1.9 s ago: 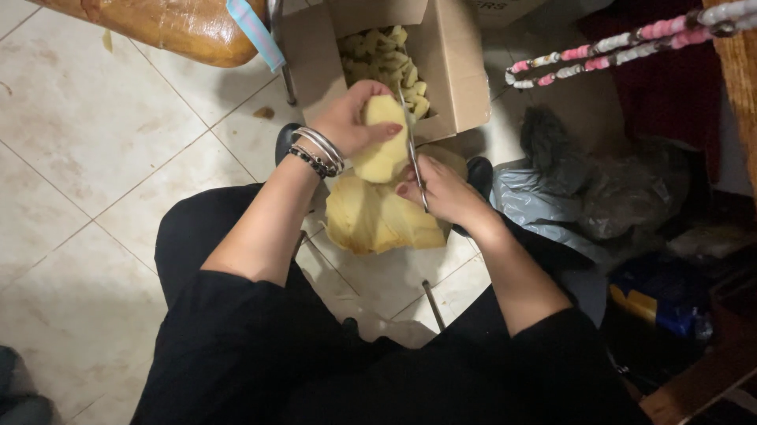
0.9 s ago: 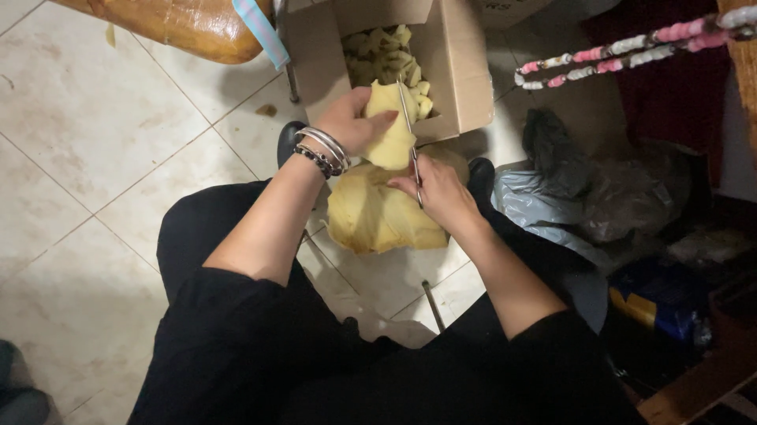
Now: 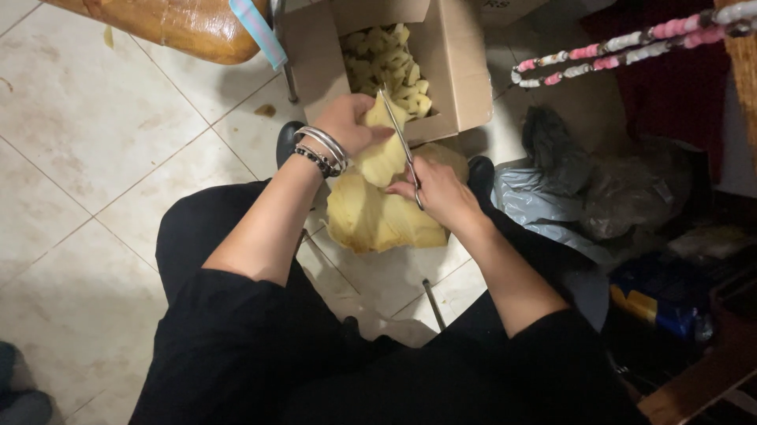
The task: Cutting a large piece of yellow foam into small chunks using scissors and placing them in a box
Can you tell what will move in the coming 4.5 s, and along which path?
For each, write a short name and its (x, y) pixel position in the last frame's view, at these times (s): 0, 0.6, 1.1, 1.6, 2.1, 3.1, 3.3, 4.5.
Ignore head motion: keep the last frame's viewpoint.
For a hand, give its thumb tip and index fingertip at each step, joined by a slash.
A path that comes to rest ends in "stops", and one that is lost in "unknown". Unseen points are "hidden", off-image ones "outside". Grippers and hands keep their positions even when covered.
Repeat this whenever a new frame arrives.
metal scissors: (405, 149) (410, 152) (412, 139) (414, 147) (410, 137) (424, 144) (409, 152) (405, 141)
hand-sized yellow foam piece: (383, 142) (367, 137) (376, 116) (380, 128) (370, 118) (371, 114) (381, 135) (370, 115)
left hand: (388, 131)/(380, 115) (373, 131)/(362, 95) (389, 111)/(352, 74) (397, 123)/(374, 91) (386, 125)/(369, 92) (378, 114)/(373, 95) (386, 135)/(384, 119) (379, 104)/(371, 95)
right hand: (386, 187)/(409, 179) (400, 203)/(418, 184) (396, 178)/(412, 178) (398, 189)/(417, 174) (394, 175)/(414, 178) (412, 185)/(422, 174) (402, 200)/(411, 176) (399, 175)/(403, 185)

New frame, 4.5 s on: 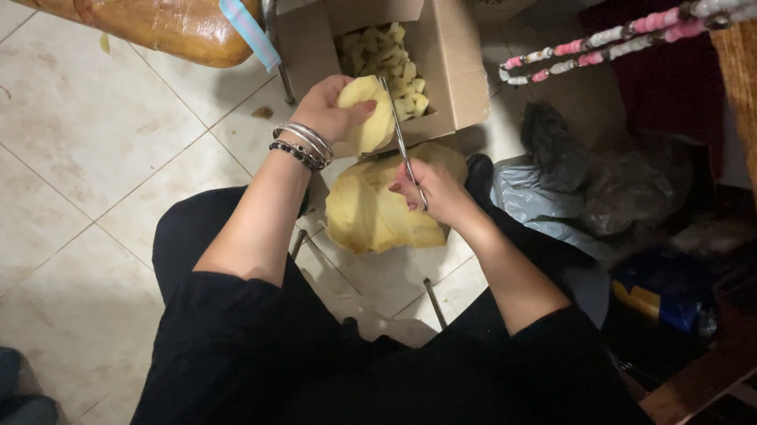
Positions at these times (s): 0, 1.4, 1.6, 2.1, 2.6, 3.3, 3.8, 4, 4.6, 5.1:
metal scissors: (401, 142) (553, 249) (573, 260) (582, 261) (581, 258) (396, 157) (390, 144) stops
hand-sized yellow foam piece: (365, 116) (509, 243) (530, 265) (535, 263) (514, 238) (368, 137) (360, 117) (355, 112) (370, 134) (364, 127)
left hand: (374, 105)/(366, 96) (509, 241)/(511, 213) (535, 274)/(545, 241) (538, 269)/(544, 259) (518, 239)/(509, 235) (375, 138)/(365, 120) (370, 118)/(359, 103) (365, 110)/(358, 106) (380, 137)/(374, 125) (373, 126)/(358, 103)
right hand: (395, 176)/(400, 186) (523, 274)/(528, 258) (540, 282)/(539, 273) (549, 275)/(550, 284) (551, 279)/(549, 279) (379, 197)/(398, 179) (377, 182)/(389, 186) (391, 173)/(401, 185) (377, 193)/(399, 179) (384, 183)/(396, 189)

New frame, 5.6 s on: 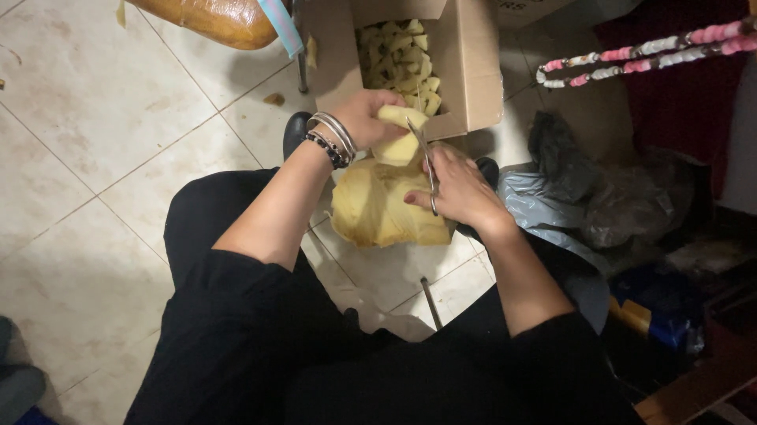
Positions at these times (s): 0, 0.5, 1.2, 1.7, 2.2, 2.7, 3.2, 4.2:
hand-sized yellow foam piece: (399, 135) (387, 103) (393, 109) (390, 95) (378, 86) (406, 129) (392, 109) (397, 111)
left hand: (405, 131)/(411, 117) (396, 106)/(372, 81) (403, 103)/(384, 79) (407, 118)/(381, 50) (386, 81)/(367, 57) (414, 126)/(404, 111) (405, 97)/(385, 87) (417, 118)/(395, 81)
right hand: (405, 198)/(428, 171) (412, 176)/(427, 178) (409, 175)/(416, 180) (410, 173)/(414, 182) (415, 171)/(420, 181) (404, 185)/(427, 172) (413, 172)/(423, 177) (412, 178)/(428, 175)

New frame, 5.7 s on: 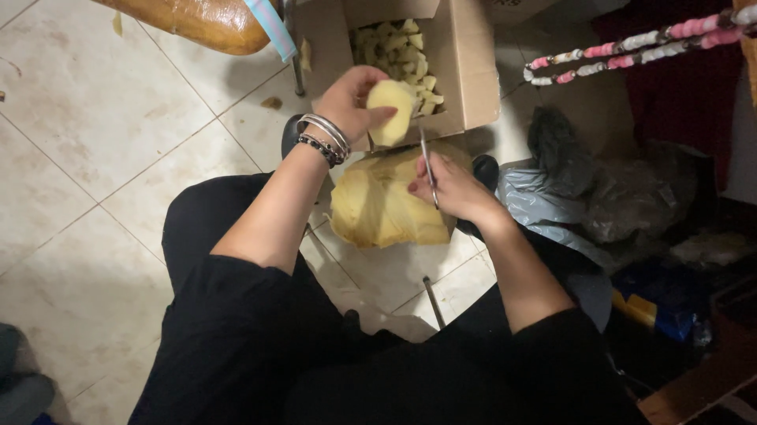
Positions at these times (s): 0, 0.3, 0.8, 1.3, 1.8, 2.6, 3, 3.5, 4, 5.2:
hand-sized yellow foam piece: (390, 112) (397, 123) (381, 107) (397, 120) (382, 104) (391, 121) (383, 101) (389, 110) (383, 95) (404, 124)
left hand: (394, 114)/(387, 85) (403, 123)/(396, 101) (383, 104)/(377, 83) (404, 116)/(384, 97) (393, 106)/(373, 79) (401, 121)/(389, 103) (391, 112)/(392, 77) (395, 131)/(382, 94) (384, 105)/(372, 81) (406, 126)/(401, 112)
right hand: (410, 187)/(421, 177) (404, 178)/(419, 176) (414, 173)/(419, 176) (407, 174)/(420, 175) (407, 175)/(417, 183) (396, 177)/(412, 178) (411, 174)/(416, 179) (396, 187)/(412, 179) (418, 174)/(423, 177) (403, 191)/(425, 171)

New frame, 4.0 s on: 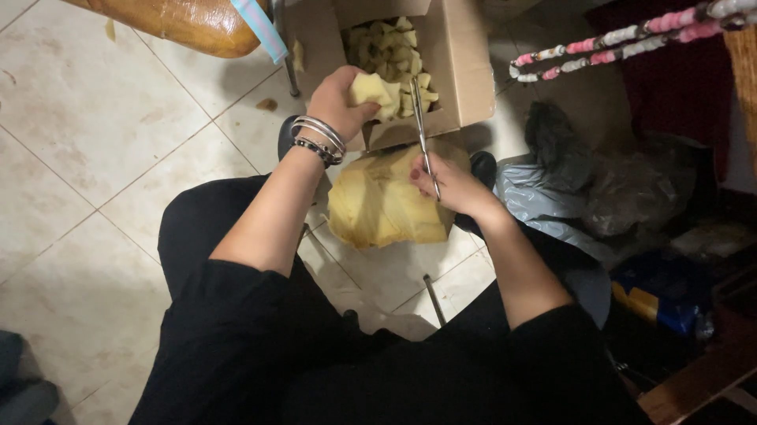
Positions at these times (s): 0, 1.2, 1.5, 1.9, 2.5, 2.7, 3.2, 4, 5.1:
hand-sized yellow foam piece: (375, 94) (396, 123) (392, 123) (385, 100) (386, 110) (380, 102) (393, 115) (391, 96) (387, 97)
left hand: (376, 105)/(364, 81) (398, 125)/(394, 111) (399, 125)/(392, 108) (386, 108)/(378, 77) (392, 115)/(386, 94) (385, 105)/(378, 83) (397, 122)/(392, 101) (404, 114)/(392, 79) (393, 107)/(382, 88)
right hand: (412, 173)/(417, 176) (397, 190)/(419, 170) (395, 179)/(418, 177) (401, 189)/(423, 171) (394, 179)/(417, 178) (399, 178)/(412, 179) (401, 188)/(411, 175) (397, 186)/(417, 173) (404, 185)/(409, 180)

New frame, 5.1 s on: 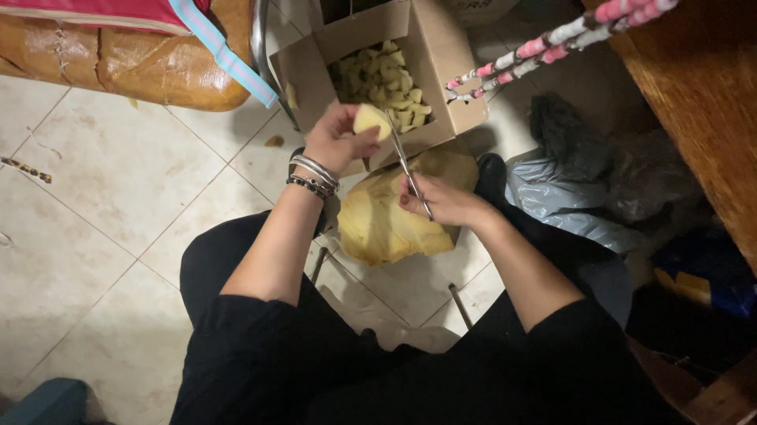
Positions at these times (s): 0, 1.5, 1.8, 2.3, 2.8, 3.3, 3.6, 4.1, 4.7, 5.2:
metal scissors: (403, 162) (402, 158) (401, 154) (400, 160) (398, 156) (400, 162) (397, 159) (395, 160) (422, 152) (426, 131)
hand-sized yellow foam piece: (371, 122) (381, 137) (369, 124) (381, 139) (373, 123) (383, 129) (380, 137) (372, 131) (360, 109) (365, 106)
left hand: (378, 130)/(366, 114) (388, 144)/(380, 135) (381, 130)/(369, 118) (397, 150)/(385, 135) (383, 135)/(367, 118) (384, 138)/(378, 124) (381, 140)/(370, 129) (379, 138)/(373, 123) (367, 118)/(345, 102) (369, 117)/(355, 100)
right hand: (396, 202)/(404, 196) (390, 198)/(405, 190) (393, 191)/(401, 195) (391, 204)/(400, 194) (388, 194)/(399, 200) (391, 207)/(400, 194) (386, 198)/(399, 196) (384, 196)/(398, 201) (409, 205)/(421, 167) (422, 173)/(419, 156)

